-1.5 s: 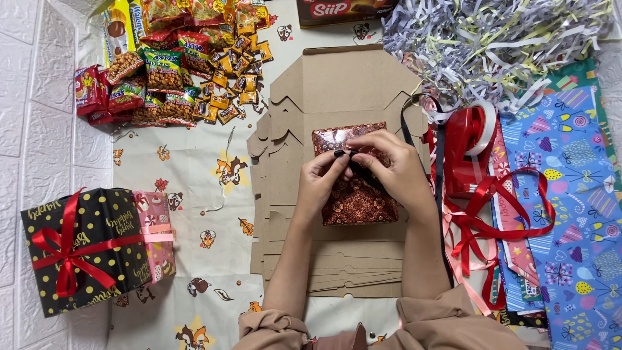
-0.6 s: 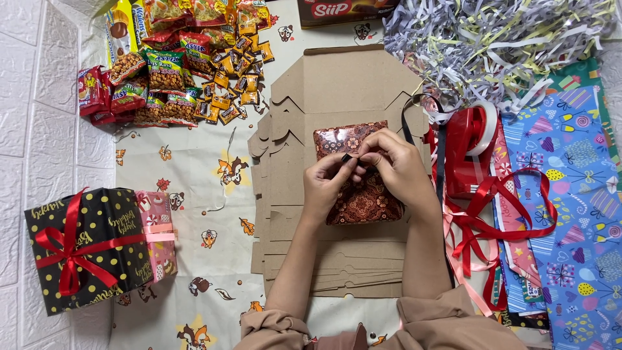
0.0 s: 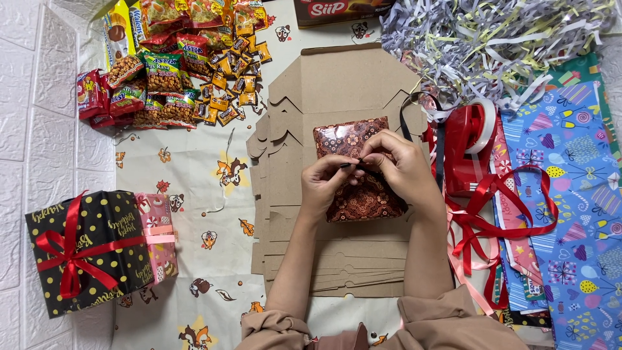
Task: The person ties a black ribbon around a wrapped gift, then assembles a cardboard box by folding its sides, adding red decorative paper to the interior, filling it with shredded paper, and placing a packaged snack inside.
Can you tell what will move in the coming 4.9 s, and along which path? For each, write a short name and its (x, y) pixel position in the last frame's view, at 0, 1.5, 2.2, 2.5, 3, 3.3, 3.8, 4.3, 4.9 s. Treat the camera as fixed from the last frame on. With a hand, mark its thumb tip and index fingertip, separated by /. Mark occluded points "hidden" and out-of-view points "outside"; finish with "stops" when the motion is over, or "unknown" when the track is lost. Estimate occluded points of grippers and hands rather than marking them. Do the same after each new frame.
left hand: (354, 165)/(355, 160) (351, 158)/(346, 158) (355, 161)/(345, 161) (353, 160)/(344, 161) (351, 160)/(343, 161) (353, 167)/(344, 168) (345, 194)/(337, 195) (338, 199)/(333, 200) (334, 191)/(333, 179)
right hand: (363, 153)/(364, 158) (357, 164)/(360, 161) (359, 161)/(365, 160) (356, 160)/(364, 164) (355, 157)/(355, 151) (362, 144)/(367, 142) (359, 138)/(364, 137) (356, 132)/(360, 132) (354, 169)/(360, 164)

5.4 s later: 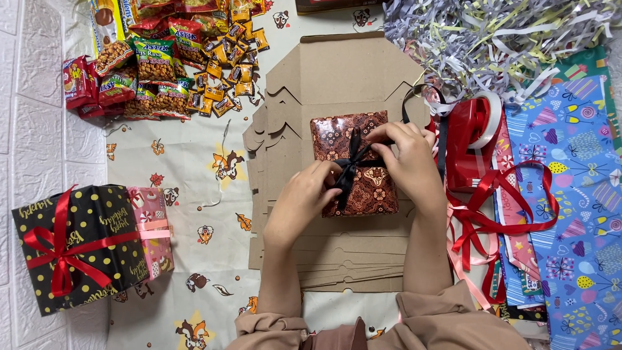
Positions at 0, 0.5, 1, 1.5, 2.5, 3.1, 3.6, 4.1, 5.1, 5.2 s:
left hand: (339, 193)/(342, 171) (329, 180)/(334, 167) (332, 166)/(330, 151) (334, 162)/(327, 146) (337, 161)/(333, 155) (345, 173)/(340, 163) (343, 173)/(337, 173) (334, 167)/(340, 151) (337, 162)/(326, 147) (337, 163)/(329, 152)
right hand: (370, 147)/(366, 140) (374, 135)/(373, 131) (348, 171)/(349, 162) (350, 162)/(351, 160) (351, 159)/(351, 154) (353, 165)/(353, 153) (361, 165)/(360, 159) (364, 161)/(362, 155) (351, 160)/(343, 158) (347, 160)/(338, 156)

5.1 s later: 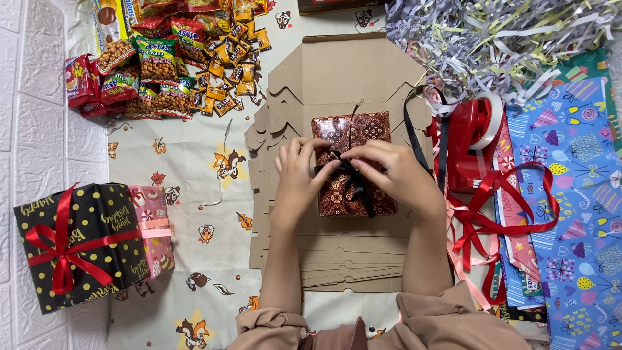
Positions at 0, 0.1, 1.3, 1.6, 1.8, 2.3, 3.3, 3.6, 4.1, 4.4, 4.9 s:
black satin ribbon: (345, 162) (343, 161) (347, 157) (348, 156) (350, 157) (357, 159) (355, 160) (356, 160) (361, 161) (362, 160) (355, 160)
left hand: (338, 162)/(327, 146) (338, 162)/(330, 152) (336, 163)/(332, 158) (332, 162)/(326, 146) (344, 158)/(326, 136) (359, 167)/(354, 160) (329, 150)/(332, 148) (328, 151)/(329, 148) (359, 168)/(362, 162) (356, 165)/(361, 161) (338, 156)/(337, 151)
right hand: (352, 160)/(344, 157) (348, 160)/(339, 156) (356, 156)/(353, 145) (359, 156)/(356, 145) (356, 152)/(355, 142) (363, 158)/(364, 152) (385, 146)/(387, 144) (382, 161)/(388, 161) (371, 179)/(378, 178) (383, 181)/(387, 180) (393, 160)/(397, 162)

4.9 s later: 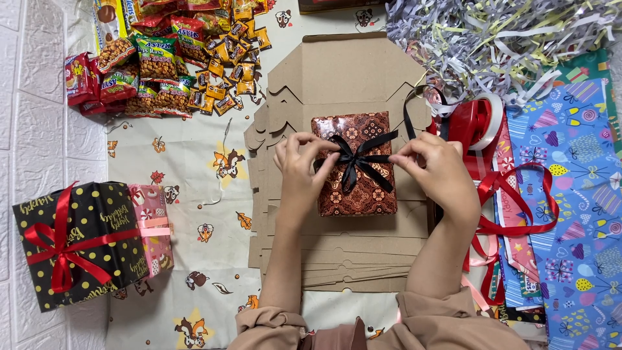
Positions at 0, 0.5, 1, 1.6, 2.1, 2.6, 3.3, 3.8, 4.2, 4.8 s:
left hand: (337, 155)/(336, 150) (355, 163)/(358, 159) (338, 153)/(330, 138) (337, 152)/(327, 134) (336, 152)/(323, 128) (343, 154)/(324, 131) (348, 157)/(338, 135) (349, 158)/(342, 138) (321, 144)/(320, 132) (301, 157)/(303, 147)
right hand: (392, 159)/(396, 161) (386, 183)/(390, 181) (370, 154)/(370, 150) (351, 157)/(347, 141) (355, 152)/(351, 142) (355, 149)/(354, 143) (359, 149)/(356, 144) (362, 146)/(358, 142) (382, 135)/(381, 134) (401, 147)/(399, 147)

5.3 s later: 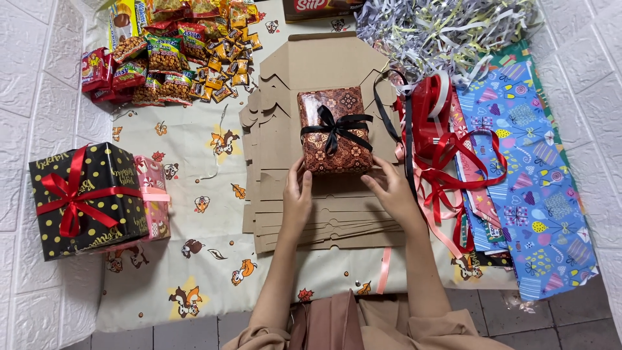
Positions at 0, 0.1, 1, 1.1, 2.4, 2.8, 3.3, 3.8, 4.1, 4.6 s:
brown batik-patterned wrapped gift: (334, 131) (335, 131) (324, 163) (320, 175) (324, 142) stops
black satin ribbon: (334, 128) (334, 129) (326, 160) (321, 175) (320, 135) (319, 136) (320, 137) (308, 132) stops
left hand: (308, 172)/(303, 157) (314, 174)/(303, 158) (288, 173)/(280, 167) (276, 167)/(275, 160) (273, 140)/(274, 121) (272, 138)/(274, 121) (276, 153)/(285, 148) (298, 152)/(305, 135) (296, 154)/(307, 140) (296, 153)/(308, 141)
right hand: (363, 178)/(371, 158) (356, 181)/(370, 157) (377, 198)/(366, 196) (398, 186)/(390, 183) (360, 151)/(367, 134) (361, 151)/(366, 134) (358, 154)/(366, 133) (311, 132)/(306, 129) (306, 128)/(302, 118) (306, 124)/(303, 119)

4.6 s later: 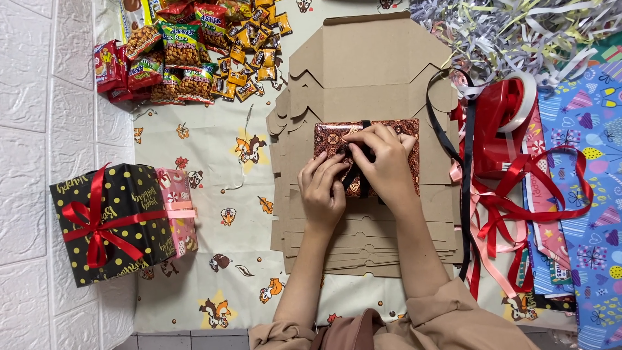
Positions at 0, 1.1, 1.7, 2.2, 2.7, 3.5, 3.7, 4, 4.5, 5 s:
black satin ribbon: (352, 153) (346, 151) (353, 153) (349, 154) (353, 152) (353, 154) (356, 155) (356, 155) (359, 164) (370, 187)
left hand: (334, 178)/(349, 166) (338, 161)/(342, 143) (341, 156)/(346, 149) (335, 158)/(344, 150) (345, 164)/(344, 155) (328, 150)/(331, 135) (332, 149)/(334, 137) (327, 145)/(334, 138) (320, 164)/(306, 147) (335, 217)/(317, 184)
right hand: (348, 147)/(344, 141) (348, 153)/(344, 137) (360, 153)/(353, 142) (352, 152)/(355, 150) (355, 148)/(360, 147) (354, 143)/(358, 140) (371, 137)/(374, 134) (376, 141)/(378, 136) (387, 172)/(385, 164) (412, 191)/(431, 161)

